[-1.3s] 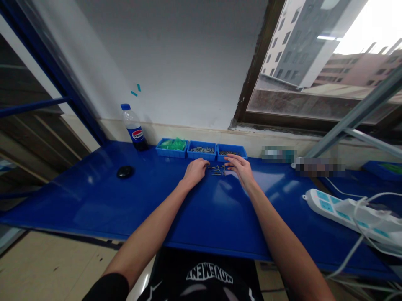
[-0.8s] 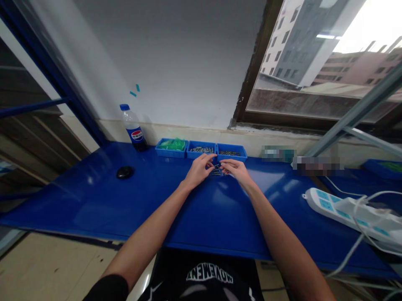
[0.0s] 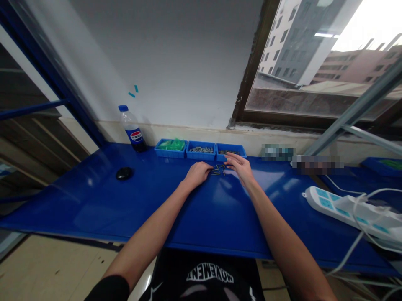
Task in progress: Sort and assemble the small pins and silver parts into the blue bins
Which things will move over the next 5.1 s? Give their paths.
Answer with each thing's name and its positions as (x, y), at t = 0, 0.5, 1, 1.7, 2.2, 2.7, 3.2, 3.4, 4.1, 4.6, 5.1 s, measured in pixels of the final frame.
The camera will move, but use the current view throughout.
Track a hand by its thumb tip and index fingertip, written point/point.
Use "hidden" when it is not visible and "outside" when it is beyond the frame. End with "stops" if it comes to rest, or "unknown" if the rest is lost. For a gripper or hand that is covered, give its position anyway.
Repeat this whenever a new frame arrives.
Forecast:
left hand: (209, 171)/(215, 170) (209, 168)/(213, 166) (210, 162)/(212, 162) (213, 168)/(217, 162) (210, 171)/(213, 171) (214, 164)/(216, 159) (217, 166)/(218, 162) (217, 167)/(218, 162) (209, 170)/(214, 167) (217, 170)/(220, 163) (205, 181)/(211, 177)
right hand: (227, 158)/(226, 154) (226, 159)/(225, 158) (225, 160)/(224, 160) (219, 168)/(219, 167) (224, 163)/(226, 152) (222, 163)/(222, 159) (220, 166)/(219, 164) (223, 162)/(221, 164) (222, 162)/(222, 164) (219, 168)/(219, 168) (224, 162)/(227, 150)

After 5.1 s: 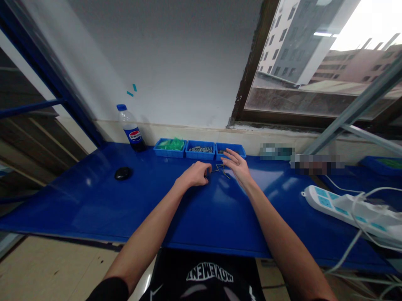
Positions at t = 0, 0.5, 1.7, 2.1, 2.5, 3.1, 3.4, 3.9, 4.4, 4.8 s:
left hand: (205, 181)/(211, 176) (214, 166)/(216, 162) (211, 171)/(215, 173) (214, 166)/(218, 161) (214, 165)/(218, 160) (219, 164)/(215, 164) (215, 163)/(214, 165) (222, 177)/(227, 174) (213, 171)/(217, 171) (214, 166)/(216, 164)
right hand: (224, 162)/(226, 149) (222, 161)/(222, 158) (226, 160)/(227, 151) (225, 160)/(225, 155) (224, 161)/(224, 158) (220, 165)/(219, 162) (221, 162)/(221, 161) (229, 159)/(228, 156) (228, 178)/(223, 175) (222, 169)/(220, 165)

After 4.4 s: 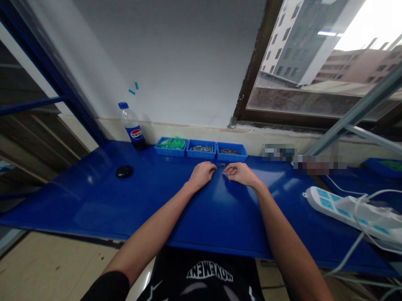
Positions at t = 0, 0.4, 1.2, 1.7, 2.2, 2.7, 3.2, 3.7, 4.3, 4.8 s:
left hand: (214, 171)/(218, 171) (215, 166)/(217, 163) (209, 169)/(212, 170) (216, 175)/(214, 175) (214, 175)/(218, 177) (220, 166)/(218, 165) (214, 168)/(217, 165) (218, 172)/(221, 173) (213, 169)/(217, 167) (218, 162)/(215, 162)
right hand: (229, 178)/(224, 175) (223, 169)/(221, 165) (225, 161)/(226, 150) (227, 160)/(228, 155) (226, 160)/(226, 156) (223, 162)/(221, 162) (227, 158)/(226, 152) (229, 158)/(229, 151) (228, 159)/(227, 153) (223, 162)/(222, 160)

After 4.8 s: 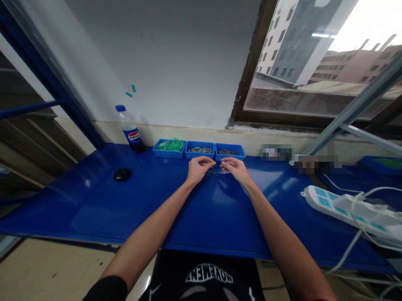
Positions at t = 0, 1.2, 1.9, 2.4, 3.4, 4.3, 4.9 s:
left hand: (216, 163)/(214, 163) (211, 174)/(216, 175) (219, 168)/(215, 167) (218, 164)/(215, 173) (212, 173)/(216, 175) (218, 164)/(217, 162) (218, 169)/(217, 162)
right hand: (221, 163)/(220, 161) (227, 159)/(227, 151) (221, 163)/(219, 162) (221, 165)/(221, 164) (226, 160)/(226, 151) (218, 164)/(216, 165) (220, 166)/(219, 166)

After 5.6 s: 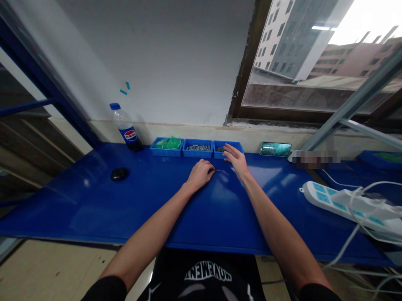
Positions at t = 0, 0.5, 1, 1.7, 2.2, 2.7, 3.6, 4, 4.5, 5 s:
pile of silver-grey parts: (198, 147) (198, 147) (198, 147) (198, 147) (198, 147) (198, 147) (198, 147) (200, 148) (198, 153) (198, 155)
left hand: (214, 171)/(215, 171) (213, 167)/(214, 168) (213, 165)/(213, 161) (207, 161)/(206, 164) (203, 167)/(204, 168) (201, 167)/(202, 167) (200, 162)/(202, 161) (190, 155)/(195, 155) (193, 164)/(194, 162) (203, 167)/(205, 162)
right hand: (224, 152)/(224, 145) (225, 154)/(223, 155) (218, 162)/(217, 162) (227, 153)/(225, 157) (210, 165)/(217, 172) (212, 166)/(219, 172) (212, 164)/(219, 172) (213, 162)/(215, 167) (209, 157)/(212, 155) (209, 162)/(212, 161)

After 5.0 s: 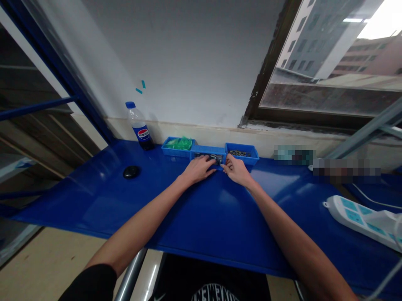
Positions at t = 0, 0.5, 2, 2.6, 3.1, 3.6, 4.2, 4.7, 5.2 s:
blue plastic bin: (208, 156) (207, 154) (207, 146) (217, 149) stops
blue plastic bin: (242, 154) (242, 154) (242, 154) (243, 158) (236, 149) (200, 150) (202, 153) (205, 156) (215, 153)
pile of silver-grey parts: (210, 158) (210, 161) (212, 172) (213, 172) (208, 178) stops
pile of small dark metal pins: (240, 153) (240, 153) hidden (239, 157) (238, 150) (206, 154) (210, 162) (219, 168) (223, 170)
left hand: (215, 171)/(216, 165) (217, 169)/(216, 165) (218, 173)/(211, 161) (225, 179)/(223, 167) (227, 166)/(221, 149) (199, 149)/(194, 140) (205, 154)/(192, 138) (213, 160)/(198, 139) (225, 165)/(209, 138)
right hand: (221, 166)/(224, 165) (221, 167)/(223, 167) (222, 147)/(224, 144) (236, 163)/(243, 163) (232, 157)/(239, 159) (223, 165)/(227, 161) (218, 170)/(219, 164) (223, 171)/(219, 165) (228, 169)/(222, 159)

